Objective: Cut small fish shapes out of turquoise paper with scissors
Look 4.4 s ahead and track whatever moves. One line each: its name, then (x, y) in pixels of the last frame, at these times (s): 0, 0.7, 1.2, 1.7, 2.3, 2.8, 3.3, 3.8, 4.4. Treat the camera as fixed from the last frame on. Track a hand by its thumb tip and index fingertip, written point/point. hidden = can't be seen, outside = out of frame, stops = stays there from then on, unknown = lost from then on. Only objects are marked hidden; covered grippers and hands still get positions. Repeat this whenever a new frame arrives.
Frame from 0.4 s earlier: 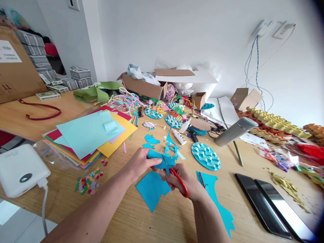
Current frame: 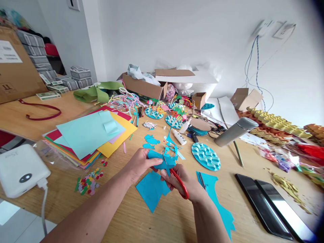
right hand: (158, 175)/(168, 187) (158, 175)/(168, 182) (157, 174)/(167, 182) (157, 173)/(165, 181) (157, 174)/(166, 182) (158, 172)/(166, 182) (156, 173)/(169, 184) (157, 175)/(166, 183) (159, 175)/(165, 181)

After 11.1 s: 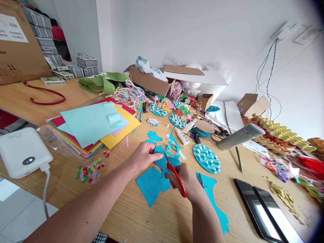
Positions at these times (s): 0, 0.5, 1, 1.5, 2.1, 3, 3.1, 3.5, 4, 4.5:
right hand: (165, 175)/(171, 181) (161, 174)/(168, 179) (158, 171)/(168, 178) (159, 169)/(168, 178) (160, 169)/(166, 177) (158, 170)/(171, 180) (158, 170)/(171, 181) (159, 170)/(166, 178) (158, 170)/(169, 180) (158, 168)/(167, 177)

